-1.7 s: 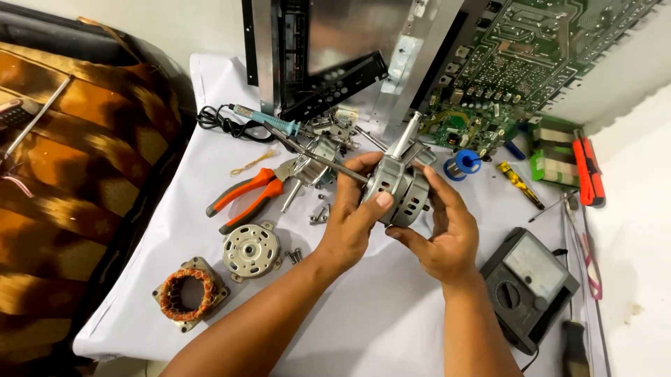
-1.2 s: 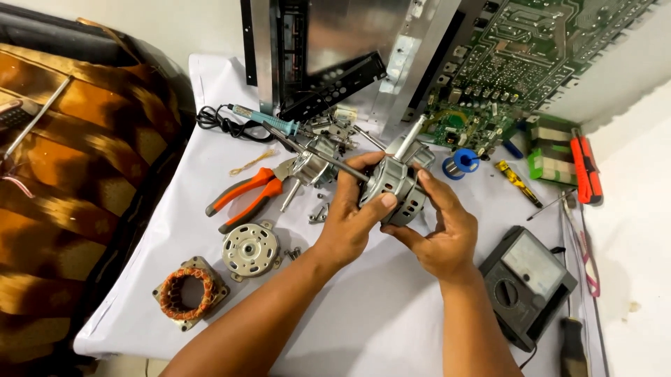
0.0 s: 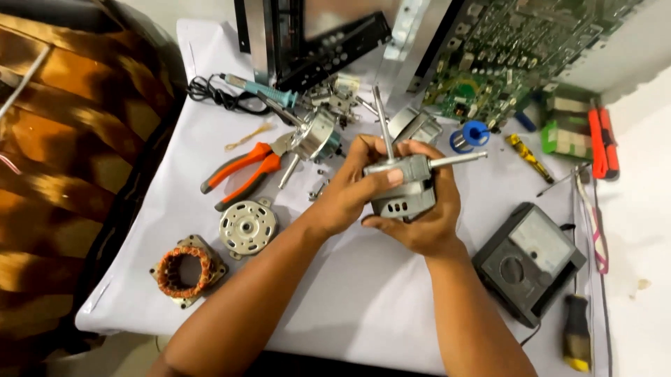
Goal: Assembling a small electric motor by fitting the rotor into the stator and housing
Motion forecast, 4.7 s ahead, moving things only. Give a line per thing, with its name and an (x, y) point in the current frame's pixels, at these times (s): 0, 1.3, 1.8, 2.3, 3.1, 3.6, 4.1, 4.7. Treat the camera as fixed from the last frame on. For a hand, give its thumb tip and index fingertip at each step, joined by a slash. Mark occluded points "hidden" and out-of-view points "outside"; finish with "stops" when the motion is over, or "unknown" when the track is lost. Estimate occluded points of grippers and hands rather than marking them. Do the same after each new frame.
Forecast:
assembled silver electric motor: (401, 188) (374, 151) (392, 173) (386, 168) (348, 142) stops
left hand: (394, 179)/(389, 152) (356, 130)/(369, 150) (379, 149)/(379, 182) (374, 142)/(376, 180) (316, 120)/(358, 140) (320, 120)/(371, 147) (317, 129)/(361, 155) (315, 127)/(359, 148)
right hand: (361, 223)/(415, 148) (506, 228)/(446, 169) (495, 184)/(439, 166) (503, 174)/(433, 158) (435, 161)/(416, 157) (417, 168)/(408, 181) (421, 168)/(410, 185) (424, 169)/(422, 169)

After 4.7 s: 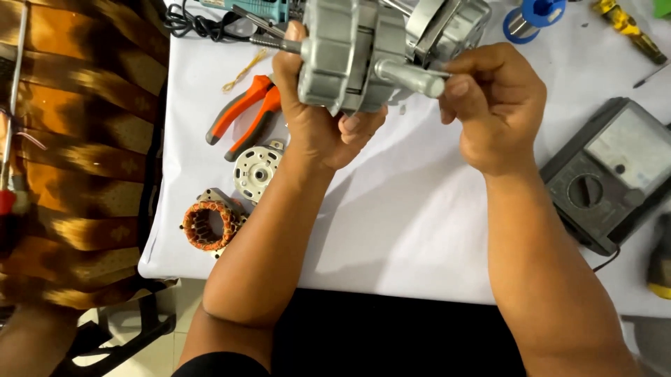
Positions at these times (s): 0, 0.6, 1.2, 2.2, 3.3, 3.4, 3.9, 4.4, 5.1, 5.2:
assembled silver electric motor: (352, 54) (370, 57) (370, 58) (396, 77) (467, 86) (470, 86) (470, 74) (461, 77) (472, 80) (468, 77)
left hand: (299, 44)/(361, 63) (317, 35)/(390, 67) (316, 39)/(385, 64) (341, 115)/(374, 22) (429, 150)/(439, 35) (433, 149)/(440, 37) (449, 134)/(439, 37) (451, 128)/(428, 45) (451, 115)/(442, 57) (447, 119)/(436, 46)
right hand: (456, 78)/(454, 78) (463, 73)/(452, 97) (450, 82)/(435, 98) (480, 74)/(456, 48) (484, 141)/(508, 15) (493, 141)/(511, 10) (480, 139)/outside (485, 131)/(477, 2) (452, 116)/(494, 21) (451, 110)/(492, 22)

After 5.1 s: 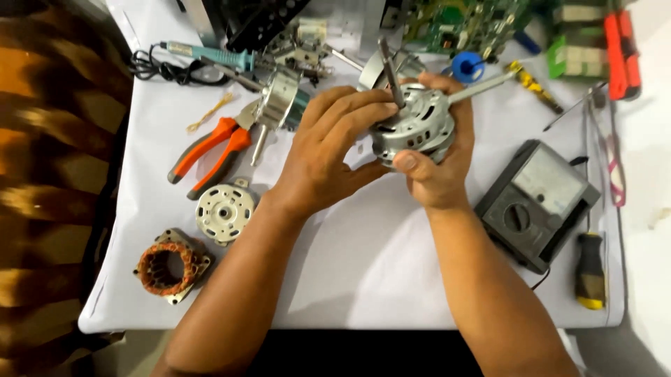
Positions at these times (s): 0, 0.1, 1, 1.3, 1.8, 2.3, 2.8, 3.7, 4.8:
assembled silver electric motor: (415, 128) (412, 125) (396, 122) (396, 123) (393, 125) (389, 125) (380, 121) (377, 120) (390, 116)
left hand: (401, 155)/(389, 109) (398, 159)/(384, 100) (378, 154)/(379, 88) (372, 155)/(379, 84) (367, 159)/(378, 82) (361, 158)/(376, 78) (355, 152)/(365, 68) (360, 146)/(360, 65) (379, 164)/(365, 68)
right hand: (401, 157)/(428, 82) (400, 152)/(427, 83) (442, 143)/(422, 73) (426, 151)/(419, 75) (410, 158)/(415, 78) (400, 161)/(414, 76) (384, 163)/(417, 79) (374, 162)/(420, 79) (401, 154)/(422, 73)

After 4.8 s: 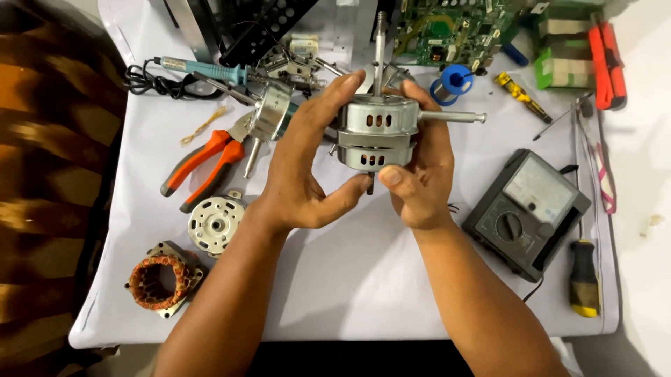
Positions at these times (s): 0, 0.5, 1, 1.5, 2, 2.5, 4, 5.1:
assembled silver electric motor: (377, 132) (375, 136) (388, 140) (390, 145) (392, 149) (394, 152) (294, 115) (327, 125)
left hand: (368, 178)/(351, 86) (385, 190)/(359, 101) (397, 194)/(371, 119) (401, 197)/(378, 133) (404, 197)/(382, 136) (405, 198)/(387, 140) (247, 96)/(338, 103) (278, 99)/(362, 122)
right hand: (389, 169)/(409, 89) (398, 168)/(401, 88) (414, 160)/(400, 89) (426, 173)/(398, 94) (429, 170)/(395, 97) (417, 170)/(400, 102) (387, 143)/(384, 113) (397, 134)/(386, 155)

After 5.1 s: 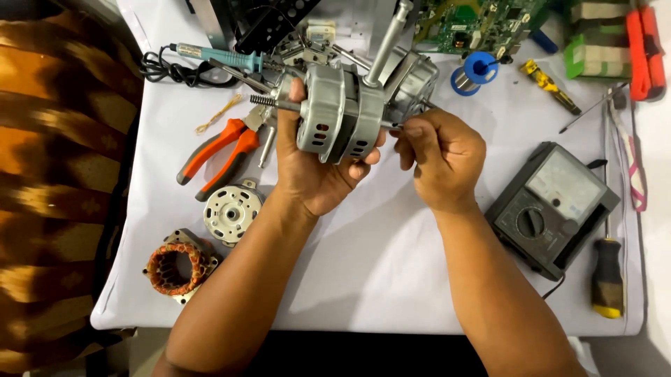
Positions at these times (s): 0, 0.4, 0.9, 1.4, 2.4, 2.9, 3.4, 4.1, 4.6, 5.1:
assembled silver electric motor: (342, 114) (324, 105) (329, 107) (342, 111) (334, 109) (358, 116) (357, 112) (372, 104) (370, 108) (361, 119)
left hand: (293, 86)/(378, 111) (274, 81)/(358, 99) (280, 84)/(367, 100) (296, 91)/(382, 107) (288, 89)/(374, 103) (308, 94)/(396, 125) (309, 91)/(394, 118) (307, 86)/(399, 115) (305, 90)/(398, 117) (301, 97)/(398, 126)
right hand: (415, 124)/(403, 146) (413, 120)/(412, 115) (418, 122)/(407, 127) (410, 124)/(402, 118) (439, 112)/(418, 139) (433, 114)/(416, 138) (424, 119)/(417, 128) (434, 115)/(432, 114) (442, 117)/(434, 129) (445, 117)/(428, 138)

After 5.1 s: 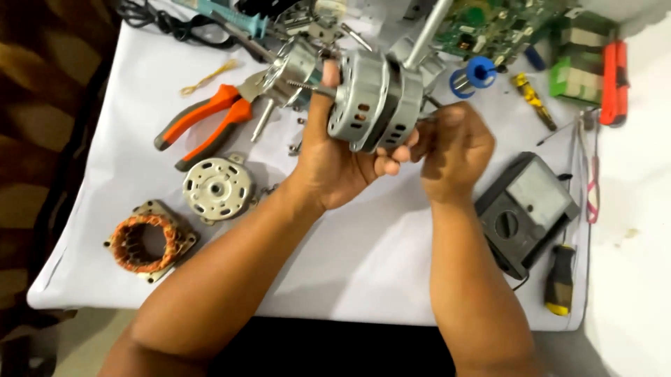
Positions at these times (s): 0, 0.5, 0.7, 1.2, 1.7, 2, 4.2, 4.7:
assembled silver electric motor: (376, 102) (380, 107) (377, 101) (373, 101) (371, 96) (371, 97) (350, 73) (365, 84)
left hand: (322, 68)/(414, 114) (329, 74)/(416, 111) (325, 72)/(414, 115) (323, 67)/(408, 103) (319, 68)/(405, 108) (317, 67)/(404, 96) (315, 40)/(372, 79) (328, 46)/(385, 87)

